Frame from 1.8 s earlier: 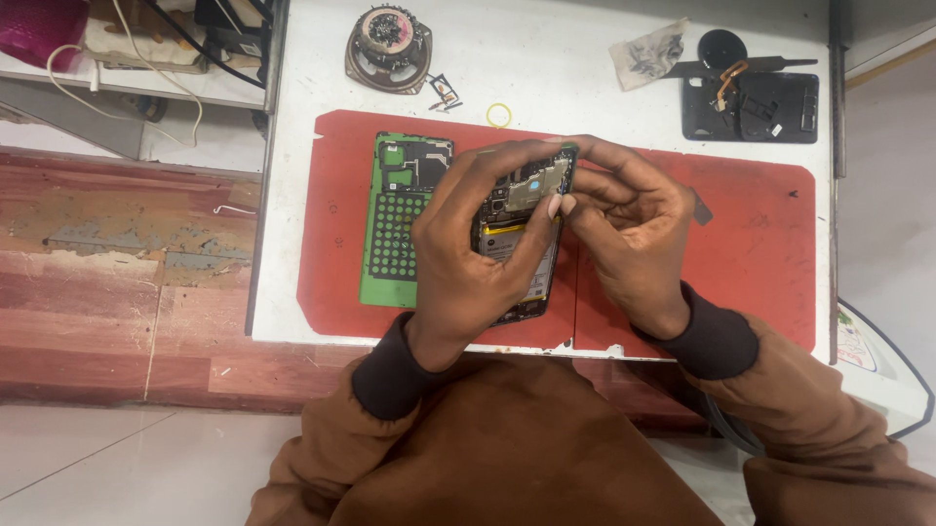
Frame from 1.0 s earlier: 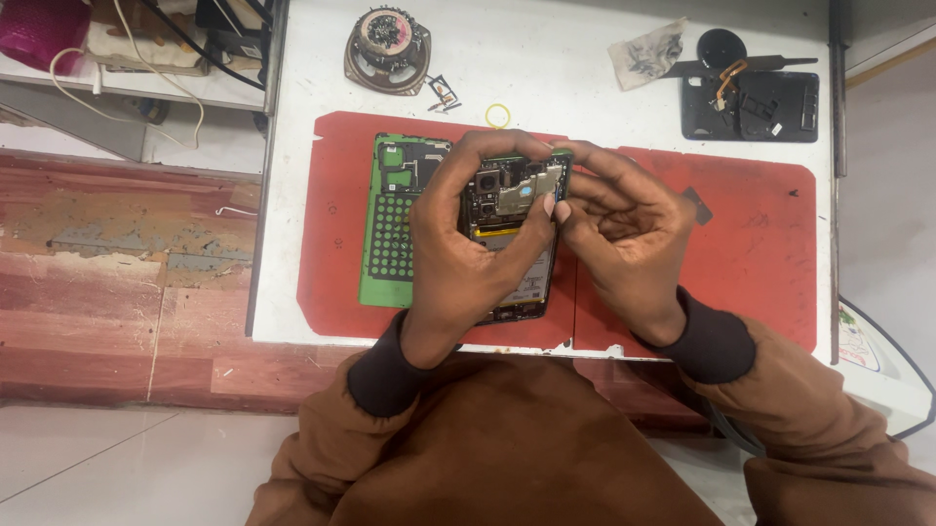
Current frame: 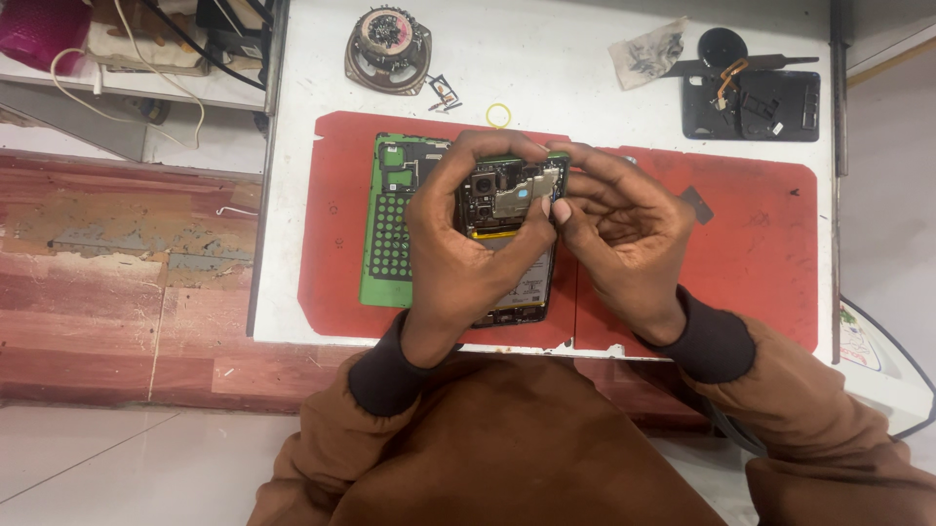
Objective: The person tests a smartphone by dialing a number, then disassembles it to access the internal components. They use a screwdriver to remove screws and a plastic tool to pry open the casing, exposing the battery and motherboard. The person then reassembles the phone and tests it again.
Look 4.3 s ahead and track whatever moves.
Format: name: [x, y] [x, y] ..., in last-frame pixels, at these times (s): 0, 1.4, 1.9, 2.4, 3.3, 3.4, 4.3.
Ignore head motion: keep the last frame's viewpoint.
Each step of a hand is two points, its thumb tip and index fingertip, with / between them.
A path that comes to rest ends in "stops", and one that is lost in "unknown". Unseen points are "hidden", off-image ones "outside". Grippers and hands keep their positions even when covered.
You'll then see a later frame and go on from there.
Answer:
left hand: [552, 203]/[533, 166] [553, 212]/[547, 177] [556, 214]/[552, 178] [554, 204]/[544, 169] [553, 198]/[514, 119] [538, 188]/[489, 109] [531, 183]/[454, 113]
right hand: [559, 202]/[561, 145] [568, 209]/[572, 155] [570, 208]/[572, 156] [570, 199]/[567, 153] [576, 195]/[571, 146] [567, 196]/[557, 137] [544, 206]/[528, 169]

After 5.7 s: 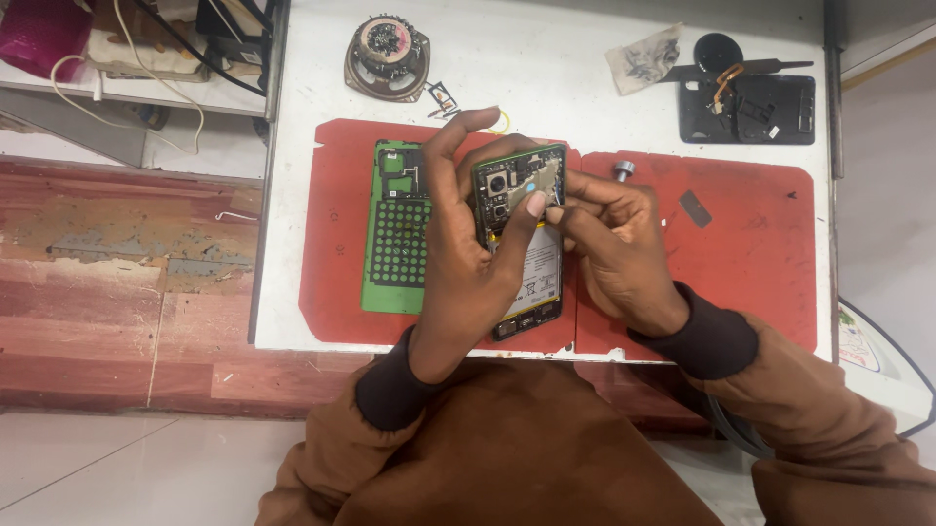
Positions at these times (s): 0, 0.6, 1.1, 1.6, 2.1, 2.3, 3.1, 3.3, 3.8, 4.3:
opened green-edged smartphone: [522, 240] [519, 239] [530, 251] [515, 296] [525, 303] [519, 284] [523, 214] [521, 215] [521, 214] [533, 214]
left hand: [540, 191]/[483, 122] [535, 191]/[476, 124] [538, 242]/[506, 141] [461, 288]/[513, 248] [461, 281]/[503, 261] [465, 245]/[496, 239] [499, 202]/[516, 175] [497, 196]/[507, 169] [499, 185]/[502, 181] [506, 198]/[510, 197]
right hand: [554, 210]/[536, 177] [551, 207]/[529, 178] [553, 212]/[529, 184] [536, 248]/[502, 212] [545, 281]/[494, 205] [541, 358]/[490, 199] [529, 277]/[530, 145] [522, 276]/[525, 147] [520, 269]/[531, 144] [518, 242]/[546, 156]

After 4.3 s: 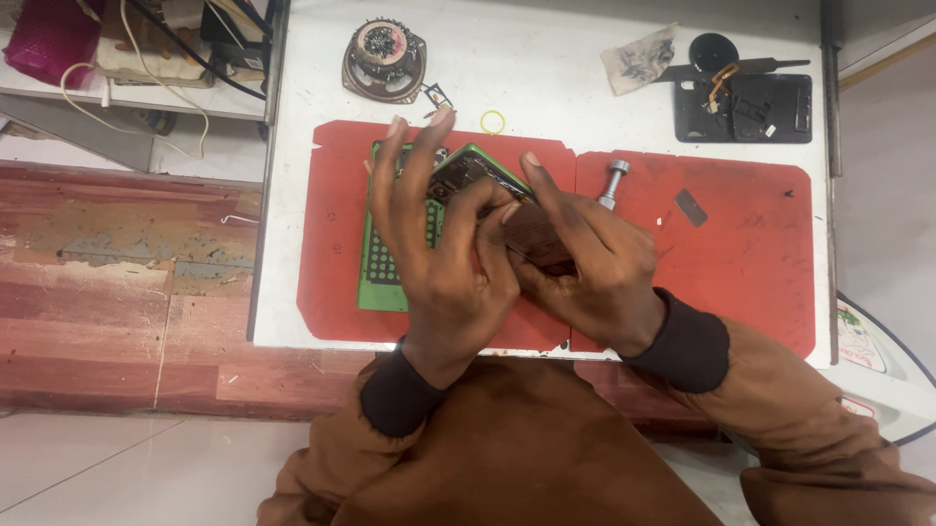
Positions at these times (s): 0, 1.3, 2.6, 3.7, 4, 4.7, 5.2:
opened green-edged smartphone: [519, 218] [519, 217] [521, 215] [536, 235] [542, 242] [540, 216] [537, 222]
left hand: [492, 202]/[496, 201] [488, 196]/[497, 189] [510, 191]/[504, 166] [542, 252]/[534, 238] [541, 256]/[541, 246] [528, 226]/[540, 202] [521, 199]/[529, 183]
right hand: [507, 245]/[529, 160] [507, 238]/[536, 159] [498, 248]/[539, 156] [525, 250]/[578, 202] [525, 254]/[580, 205] [511, 243]/[573, 162] [511, 238]/[555, 164]

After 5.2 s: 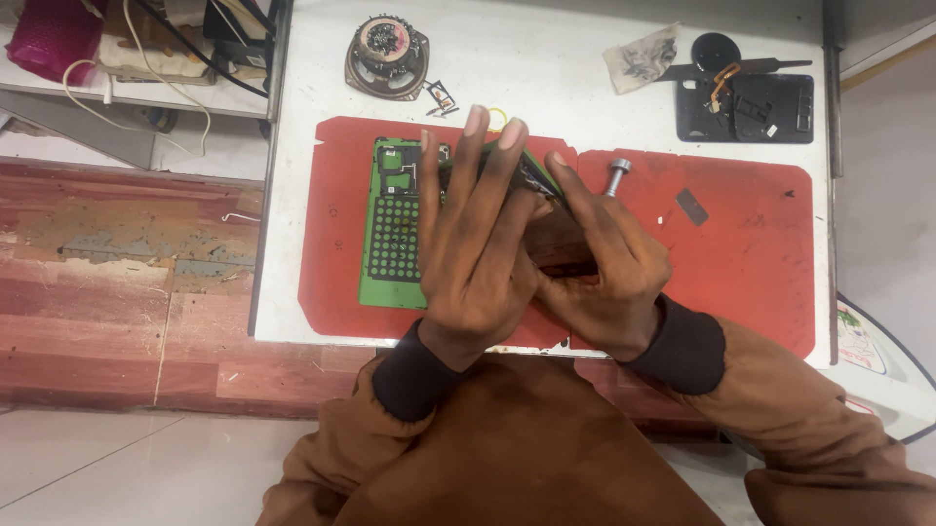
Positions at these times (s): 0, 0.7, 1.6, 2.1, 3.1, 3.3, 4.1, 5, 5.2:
opened green-edged smartphone: [541, 218] [541, 215] [539, 213] [536, 217] [535, 222] [536, 222] [535, 224] [522, 219] [517, 261]
left hand: [525, 195]/[533, 179] [498, 205]/[521, 179] [541, 203]/[496, 144] [531, 201]/[512, 137] [530, 207]/[507, 134] [527, 212]/[508, 139] [525, 213]/[506, 144] [505, 251]/[487, 108] [468, 280]/[478, 179]
right hand: [515, 235]/[559, 160] [533, 243]/[560, 165] [516, 242]/[570, 157] [519, 242]/[566, 165] [511, 250]/[562, 173] [514, 251]/[563, 172] [508, 254]/[556, 180] [521, 303]/[521, 158] [549, 347]/[499, 208]

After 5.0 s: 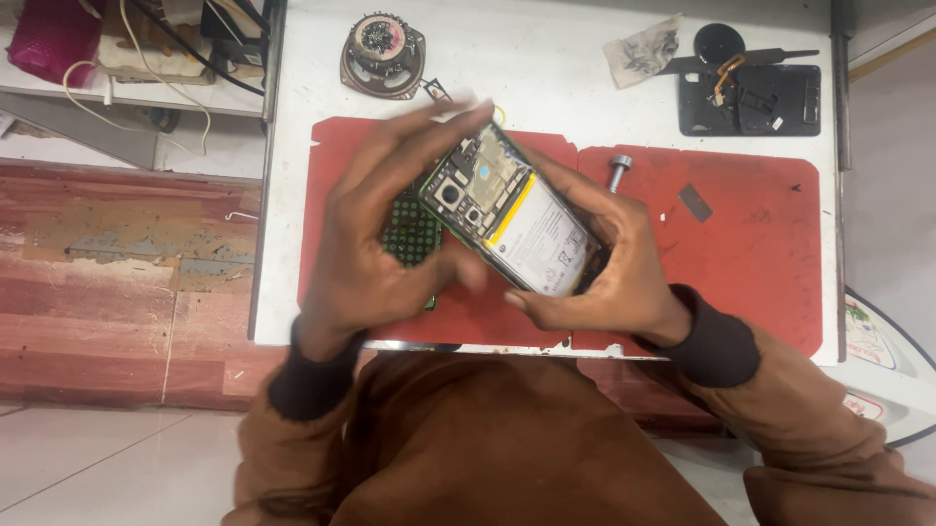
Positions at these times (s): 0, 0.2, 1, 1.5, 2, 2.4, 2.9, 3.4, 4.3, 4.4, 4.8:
opened green-edged smartphone: [518, 216] [514, 259] [527, 290] [524, 285] [530, 287] [532, 292] [531, 262] [529, 250] stops
left hand: [498, 250]/[477, 104] [462, 279]/[470, 177] [461, 277]/[478, 243] [447, 285]/[498, 218] [478, 269]/[506, 223] [496, 276]/[511, 240] [509, 252]/[507, 182] [508, 240]/[500, 169] [506, 238]/[500, 170] stops
right hand: [517, 302]/[516, 154] [546, 346]/[495, 205] [570, 348]/[498, 249] [550, 356]/[500, 243] [546, 347]/[496, 246] [562, 343]/[503, 251] [572, 264]/[502, 280] [565, 230]/[511, 265] [559, 224]/[514, 268] stops

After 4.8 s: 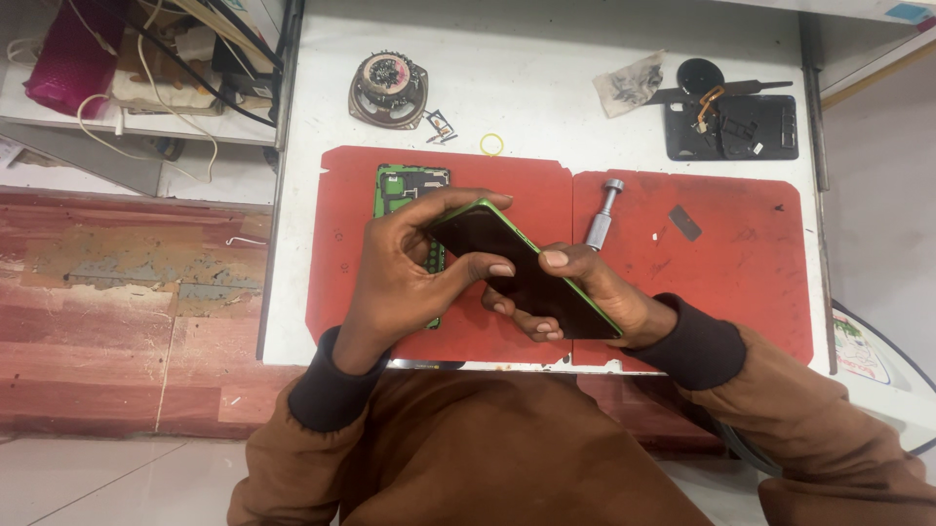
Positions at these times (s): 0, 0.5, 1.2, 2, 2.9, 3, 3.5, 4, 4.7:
opened green-edged smartphone: [522, 272] [522, 272] [522, 271] [522, 272] [519, 275] [518, 277] [528, 337] [534, 278] [544, 230]
left hand: [505, 263]/[500, 205] [505, 264]/[503, 206] [506, 263]/[502, 204] [505, 266]/[503, 208] [503, 267]/[493, 217] [501, 271]/[496, 222] [503, 319]/[517, 241] [446, 239]/[419, 156] [449, 273]/[434, 236]
right hand: [551, 248]/[510, 292] [550, 250]/[509, 291] [552, 249]/[508, 290] [550, 251]/[507, 291] [544, 251]/[500, 293] [551, 243]/[498, 299] [517, 290]/[507, 310] [540, 233]/[520, 240] [568, 192]/[568, 199]

